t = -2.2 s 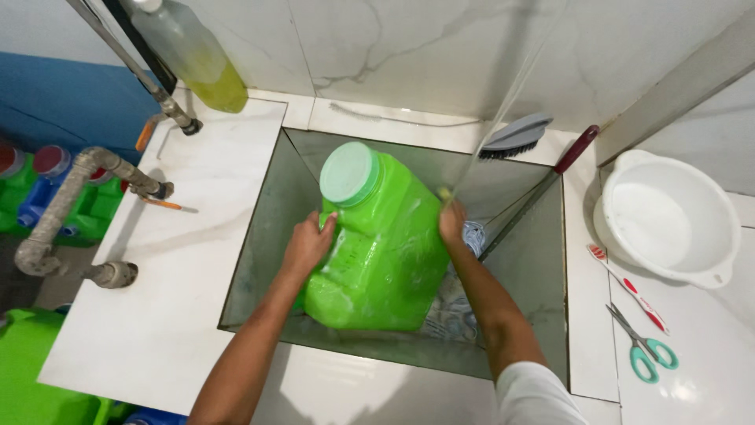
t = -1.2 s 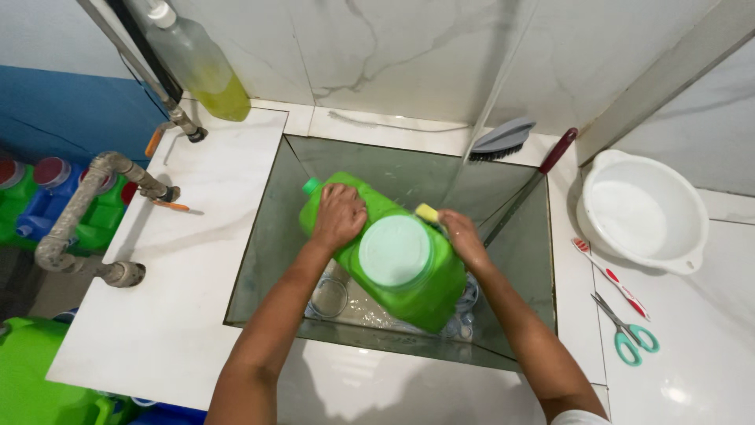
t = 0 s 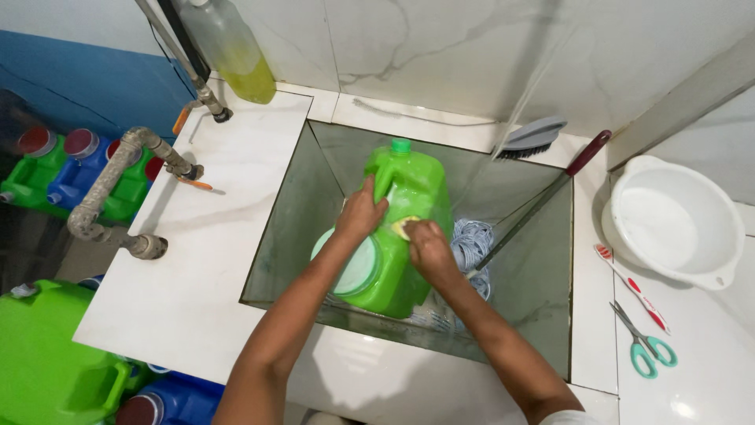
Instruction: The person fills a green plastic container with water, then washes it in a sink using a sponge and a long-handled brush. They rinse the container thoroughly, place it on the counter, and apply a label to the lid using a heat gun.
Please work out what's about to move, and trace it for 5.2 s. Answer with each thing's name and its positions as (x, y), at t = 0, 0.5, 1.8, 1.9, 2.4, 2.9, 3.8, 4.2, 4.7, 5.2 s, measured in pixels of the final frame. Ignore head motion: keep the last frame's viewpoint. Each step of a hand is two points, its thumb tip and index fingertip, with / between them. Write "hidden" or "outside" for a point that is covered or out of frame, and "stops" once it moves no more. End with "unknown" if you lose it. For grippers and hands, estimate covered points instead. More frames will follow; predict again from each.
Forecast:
green plastic water container: (393, 231) (389, 240) (394, 235) (399, 236) (428, 241) (433, 233) (411, 238) (416, 237) (466, 235) (449, 238)
round green screw lid: (344, 262) (329, 270) (344, 268) (342, 263) (370, 246) (386, 263) (434, 176) (466, 190) (543, 218) (515, 208)
yellow sponge: (405, 228) (457, 178) (565, 192) (664, 186) (661, 221) stops
left hand: (386, 199)/(370, 173) (388, 215)/(378, 189) (392, 197)/(379, 175) (400, 206)/(389, 181) (452, 215)/(454, 184) (459, 190)/(448, 153) (402, 217)/(388, 206) (421, 217)/(406, 197) (498, 209)/(489, 190) (450, 216)/(453, 202)
right hand: (420, 233)/(412, 220) (443, 171)/(442, 169) (554, 214)/(573, 199) (650, 200)/(669, 191) (466, 137)/(459, 147) (479, 137)/(472, 150) (482, 136)/(475, 145) (484, 134)/(476, 144) (511, 98)/(497, 110) (485, 222)/(498, 176)

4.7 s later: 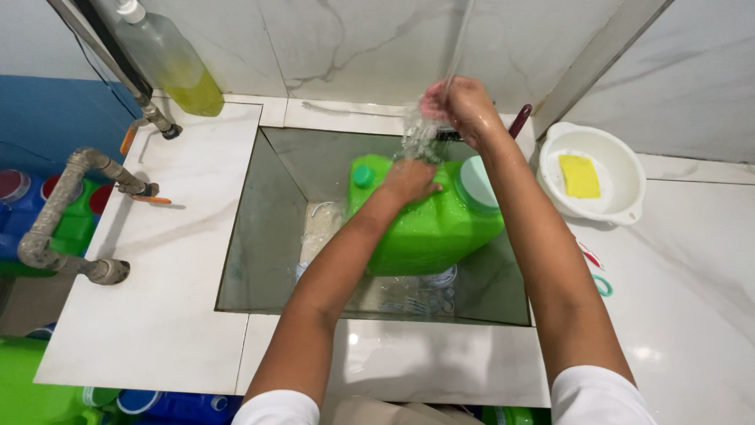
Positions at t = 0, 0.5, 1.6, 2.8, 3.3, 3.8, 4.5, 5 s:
green plastic water container: (422, 215) (408, 220) (415, 224) (410, 222) (391, 222) (383, 224) (414, 222) (367, 232)
round green screw lid: (481, 183) (458, 180) (477, 199) (392, 147) (537, 267) (550, 286) stops
left hand: (446, 186)/(436, 170) (405, 200)/(406, 186) (407, 198)/(411, 191) (432, 191)/(423, 171) (399, 188)/(378, 183) (394, 191)/(372, 193) (432, 190)/(418, 168) (349, 230)/(340, 217)
right hand: (441, 85)/(431, 97) (438, 202)/(443, 159) (458, 223)/(452, 170) (412, 126)/(408, 108) (545, 240)/(543, 234) (421, 129)/(411, 136) (431, 114)/(422, 126) (424, 131)/(419, 140)

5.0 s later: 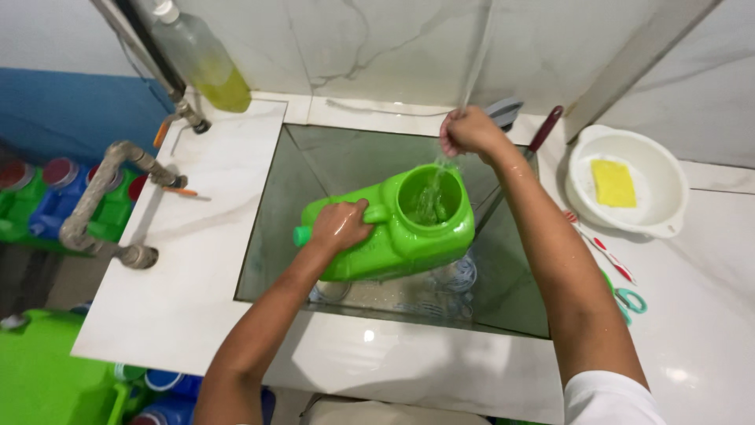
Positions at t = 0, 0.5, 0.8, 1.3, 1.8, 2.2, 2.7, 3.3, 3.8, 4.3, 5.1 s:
green plastic water container: (387, 227) (336, 184) (340, 162) (374, 169) (374, 197) (397, 224) (412, 217) (426, 222) (417, 223) (423, 218) (422, 219)
long brush with maroon handle: (507, 189) (507, 189) (507, 189) (507, 189) (493, 168) (493, 168) (635, 178) (646, 132) (589, 209) (569, 183) (555, 182)
left hand: (369, 224)/(360, 211) (276, 201)/(271, 186) (283, 166)/(274, 147) (315, 148)/(310, 141) (351, 183)/(349, 174) (382, 203)/(379, 194) (405, 185)/(405, 184) (426, 190)/(426, 189) (415, 201)/(414, 199) (417, 189)/(417, 187) (419, 190)/(419, 186)
right hand: (450, 127)/(443, 136) (444, 133)/(443, 143) (436, 148)/(435, 150) (446, 149)/(447, 144) (515, 129)/(549, 110) (518, 127)/(543, 110) outside outside outside/(728, 201) outside/(693, 157) outside/(688, 148)

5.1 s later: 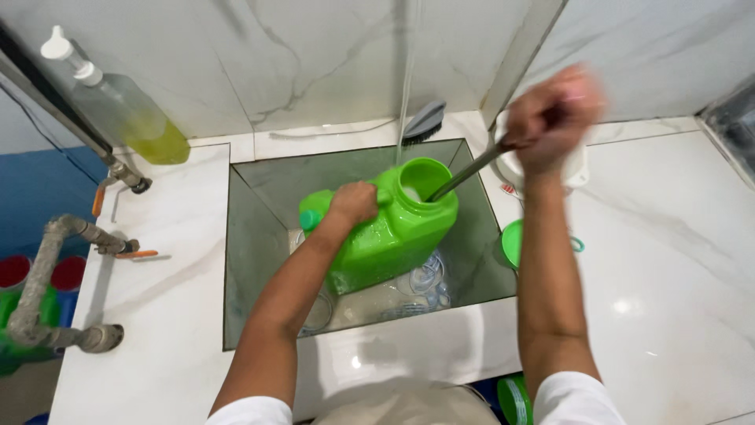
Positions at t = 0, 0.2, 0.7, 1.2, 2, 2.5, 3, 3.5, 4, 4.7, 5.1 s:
green plastic water container: (377, 228) (377, 228) (376, 235) (371, 236) (366, 234) (374, 230) (364, 229) (360, 230) (350, 242) (343, 252) (346, 256)
long brush with maroon handle: (486, 158) (530, 150) (479, 173) (434, 214) (473, 194) (543, 164) (529, 123) (454, 165) (405, 202) (403, 223) (413, 235)
left hand: (368, 202)/(367, 199) (367, 209)/(367, 203) (361, 223)/(362, 214) (357, 229)/(357, 219) (353, 225)/(351, 214) (360, 215)/(359, 209) (349, 209)/(346, 205) (344, 218)/(342, 208) (331, 241)/(329, 228) (320, 255)/(318, 238) (327, 258)/(330, 241)
right hand: (609, 92)/(568, 115) (617, 95)/(579, 110) (609, 90)/(588, 129) (478, 167)/(474, 184) (557, 153)/(549, 162) (661, 109)/(620, 127) (666, 57)/(604, 96) (547, 96)/(523, 114) (442, 156)/(437, 163) (395, 213)/(395, 219) (419, 224)/(421, 239)

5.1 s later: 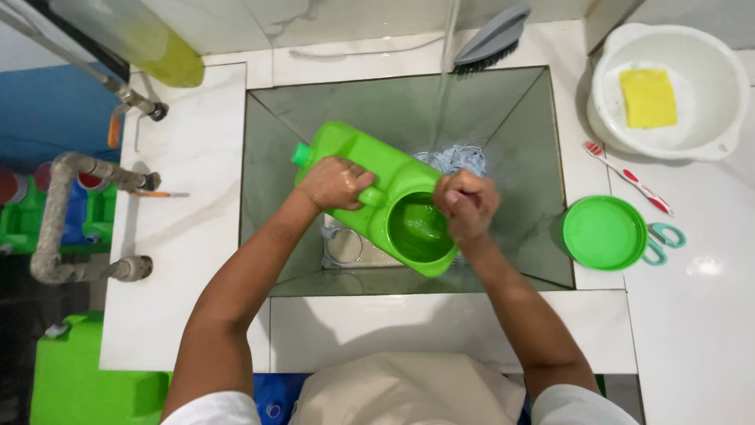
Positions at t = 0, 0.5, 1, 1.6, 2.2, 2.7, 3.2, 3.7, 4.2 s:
green plastic water container: (377, 197) (390, 182) (388, 176) (384, 184) (376, 174) (390, 169) (401, 168) (417, 172) (429, 172)
long brush with maroon handle: (446, 201) (460, 176) (438, 169) (452, 158) (466, 169) (441, 231) (471, 166) (515, 126) hidden
left hand: (358, 197)/(361, 179) (362, 175)/(363, 158) (362, 170)/(363, 150) (354, 178)/(358, 157) (335, 155)/(347, 135) (363, 153)/(379, 138) (389, 128)/(399, 118) (419, 136)/(426, 126) (446, 128)/(447, 124)
right hand: (457, 184)/(459, 200) (562, 130)/(545, 146) (553, 140)/(531, 153) (514, 106)/(489, 127) (557, 142)/(546, 155) (580, 157)/(582, 168) outside/(643, 24) outside unknown

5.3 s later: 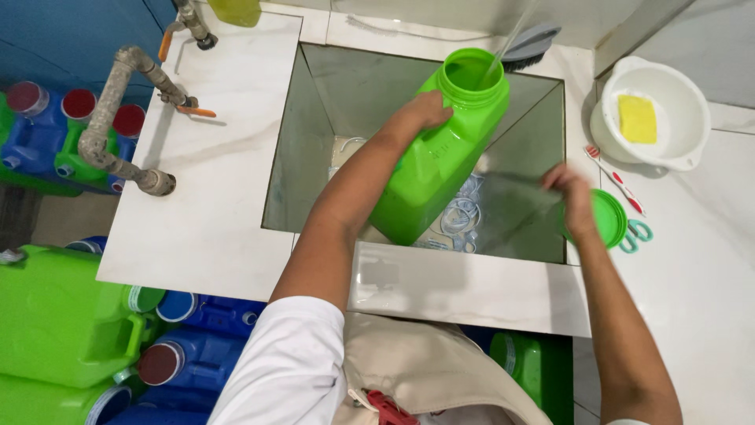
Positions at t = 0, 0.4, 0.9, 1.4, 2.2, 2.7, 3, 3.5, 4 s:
green plastic water container: (439, 151) (433, 157) (432, 160) (433, 163) (420, 166) (426, 167) (431, 183) (435, 186) (437, 177)
yellow sponge: (637, 119) (637, 119) (637, 119) (637, 119) (622, 110) (486, 127) (482, 171) (499, 202) (518, 238)
long brush with maroon handle: (525, 218) (539, 231) stops
left hand: (463, 109)/(445, 96) (456, 122)/(439, 110) (462, 130)/(447, 116) (451, 143)/(435, 132) (430, 142)/(408, 139) (444, 160)/(430, 149) (447, 189)/(436, 176) (444, 238)/(440, 226) (442, 241)/(434, 231)
right hand: (589, 172)/(564, 182) (519, 83)/(507, 90) (435, 96)/(433, 121) (442, 121)/(440, 146) (621, 122)/(625, 98) (500, 123)/(498, 121) (489, 182)/(494, 166) (502, 181)/(480, 179) (521, 208)/(529, 187)

